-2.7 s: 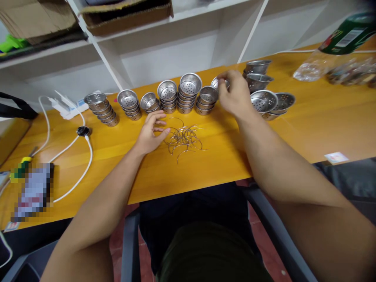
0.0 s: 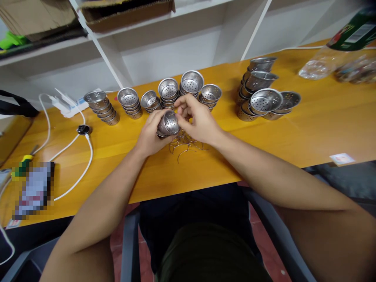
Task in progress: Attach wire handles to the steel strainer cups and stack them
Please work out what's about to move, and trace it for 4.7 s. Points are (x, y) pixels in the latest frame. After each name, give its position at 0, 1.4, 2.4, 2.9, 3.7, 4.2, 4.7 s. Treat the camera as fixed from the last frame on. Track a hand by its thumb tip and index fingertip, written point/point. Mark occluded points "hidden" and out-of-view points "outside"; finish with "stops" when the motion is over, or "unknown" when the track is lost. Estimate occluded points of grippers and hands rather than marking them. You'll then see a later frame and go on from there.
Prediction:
steel strainer cup: (170, 123) (158, 116) (211, 87) stops
steel strainer cup: (163, 128) (154, 126) (159, 125) (160, 124) (170, 125) (164, 120) (165, 120)
left hand: (175, 134)/(171, 111) (169, 126)/(150, 107) (175, 134)/(158, 109) (177, 134)/(154, 112) (174, 136)/(173, 111) (174, 130)/(161, 108) (172, 131)/(159, 112)
right hand: (173, 118)/(173, 112) (176, 126)/(172, 121) (201, 103)/(203, 100) (201, 100)/(211, 100) (169, 128)/(178, 131) (171, 121)/(182, 125) (175, 127)/(171, 119)

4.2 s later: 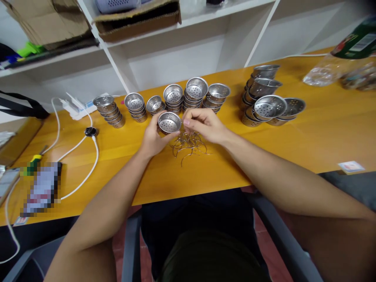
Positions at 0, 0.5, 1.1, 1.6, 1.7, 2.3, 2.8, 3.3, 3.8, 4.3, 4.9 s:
steel strainer cup: (169, 123) (170, 123) (225, 78) (218, 83) stops
steel strainer cup: (270, 108) (270, 108) (270, 108) (270, 108) (270, 108) (268, 105) (270, 90) (166, 128) (172, 132) (169, 129) (160, 122)
left hand: (178, 133)/(166, 112) (176, 135)/(164, 116) (173, 130)/(170, 119) (175, 131)/(172, 121) (174, 131)/(172, 121) (175, 132)/(173, 122) (175, 133)/(172, 120) (180, 143)/(171, 118) (181, 144)/(179, 122) (180, 142)/(175, 117) (172, 129)/(159, 114)
right hand: (177, 125)/(187, 129) (180, 131)/(175, 123) (219, 84)/(221, 90) (211, 95)/(209, 95) (209, 96)/(208, 89) (251, 123)/(254, 118) (249, 111)/(245, 108) (166, 143)/(171, 146) (179, 141)/(182, 140) (174, 134)/(178, 133) (181, 139)/(181, 138)

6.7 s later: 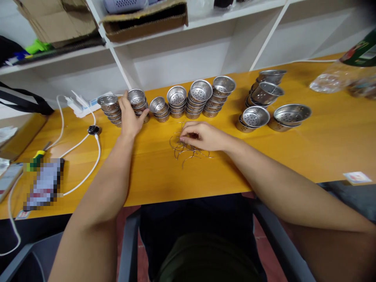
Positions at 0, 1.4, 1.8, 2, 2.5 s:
steel strainer cup: (256, 118) (256, 118) (251, 115) (250, 108) (177, 129)
left hand: (150, 112)/(131, 92) (168, 121)/(162, 102) (182, 135)/(184, 135) (180, 135)/(184, 133) (179, 139)/(180, 119)
right hand: (179, 139)/(182, 142) (245, 98)/(245, 101) (243, 126)/(252, 130) (246, 121)/(251, 124) (173, 142)/(180, 143)

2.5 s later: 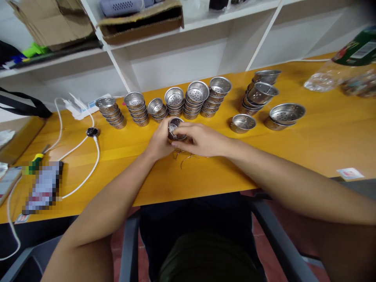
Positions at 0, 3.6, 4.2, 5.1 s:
steel strainer cup: (176, 129) (102, 98) stops
steel strainer cup: (263, 92) (273, 66) (172, 131) (172, 130)
left hand: (178, 139)/(178, 119) (170, 135)/(171, 124) (177, 143)/(174, 118) (178, 141)/(176, 119)
right hand: (172, 142)/(179, 143) (261, 80)/(265, 68) (174, 145)/(180, 139) (177, 137)/(181, 136)

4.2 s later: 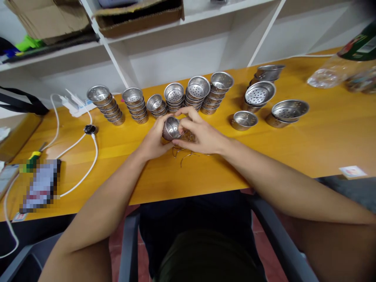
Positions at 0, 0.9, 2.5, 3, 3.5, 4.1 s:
steel strainer cup: (172, 128) (172, 127) (131, 91) stops
steel strainer cup: (260, 94) (260, 94) (260, 94) (257, 94) (227, 107) (172, 130)
left hand: (176, 141)/(174, 115) (178, 139)/(176, 116) (143, 100)/(122, 80) (171, 127)/(166, 108) (169, 128)/(164, 109) (175, 139)/(175, 121)
right hand: (173, 143)/(180, 136) (177, 135)/(181, 133) (193, 120)/(194, 120) (268, 88)/(266, 78) unknown

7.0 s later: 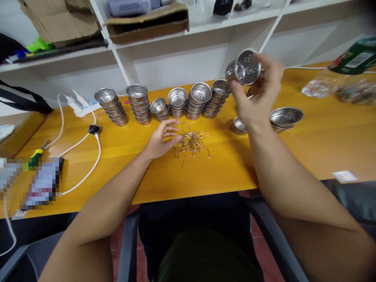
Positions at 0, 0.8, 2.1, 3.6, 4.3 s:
steel strainer cup: (245, 68) (224, 83) (230, 80) stops
steel strainer cup: (238, 126) (238, 126) hidden (164, 124) (187, 105)
left hand: (180, 139)/(177, 123) (181, 139)/(179, 125) (180, 139)/(180, 127) (170, 123)/(165, 119) (178, 135)/(172, 116)
right hand: (223, 94)/(232, 69) (211, 95)/(216, 93) unknown

